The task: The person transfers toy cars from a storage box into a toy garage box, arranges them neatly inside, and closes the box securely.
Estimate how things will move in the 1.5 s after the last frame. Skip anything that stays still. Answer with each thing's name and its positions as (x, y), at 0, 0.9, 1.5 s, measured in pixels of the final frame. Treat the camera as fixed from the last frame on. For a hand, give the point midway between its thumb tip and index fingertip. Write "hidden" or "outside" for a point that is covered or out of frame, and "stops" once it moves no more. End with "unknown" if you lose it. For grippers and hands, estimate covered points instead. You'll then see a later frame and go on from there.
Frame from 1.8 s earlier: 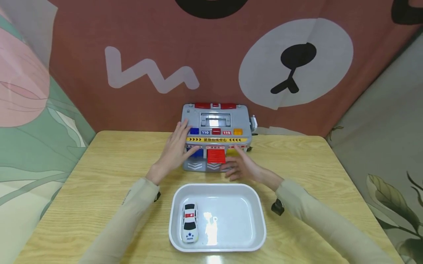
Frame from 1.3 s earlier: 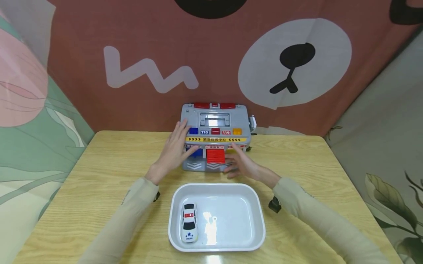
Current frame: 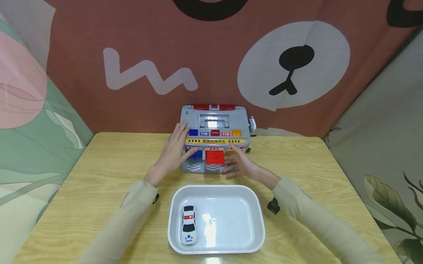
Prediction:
right hand: (228, 152) (227, 154) (207, 141)

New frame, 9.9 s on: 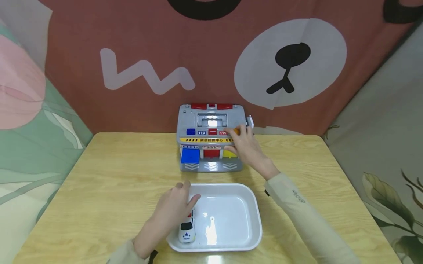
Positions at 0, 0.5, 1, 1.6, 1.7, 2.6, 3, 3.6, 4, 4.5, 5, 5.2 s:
white toy police car: (187, 225) (187, 225) (196, 218) (202, 219) (202, 218) (210, 211) (211, 208) (203, 203) (189, 194) (173, 183) (165, 177) (167, 176)
left hand: (195, 191) (196, 216) (198, 203) (203, 216) (203, 216) (211, 210) (210, 210) (199, 205) (185, 195) (167, 185) (160, 178) (162, 176)

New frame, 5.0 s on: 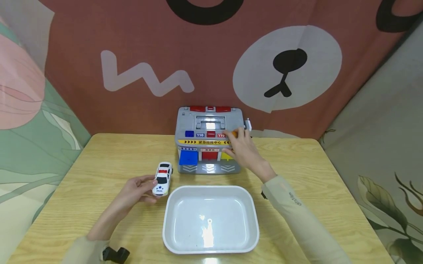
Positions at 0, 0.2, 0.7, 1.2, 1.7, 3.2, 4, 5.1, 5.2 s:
white toy police car: (163, 178) (165, 177) (170, 174) (177, 173) (185, 171) (189, 169) (190, 168) hidden hidden
left hand: (158, 180) (160, 178) (166, 177) (173, 177) (182, 173) (188, 175) (190, 173) (184, 158) (184, 157)

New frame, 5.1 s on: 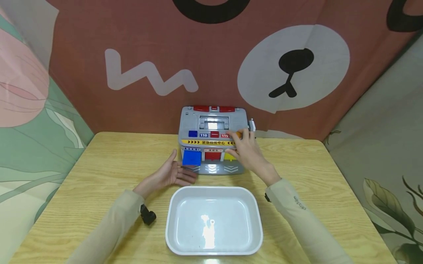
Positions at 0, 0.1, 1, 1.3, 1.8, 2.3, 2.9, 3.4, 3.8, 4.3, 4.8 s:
left hand: (187, 158) (187, 157) (187, 153) (185, 153) (185, 153) (185, 153) (181, 147) (194, 136) (203, 144) stops

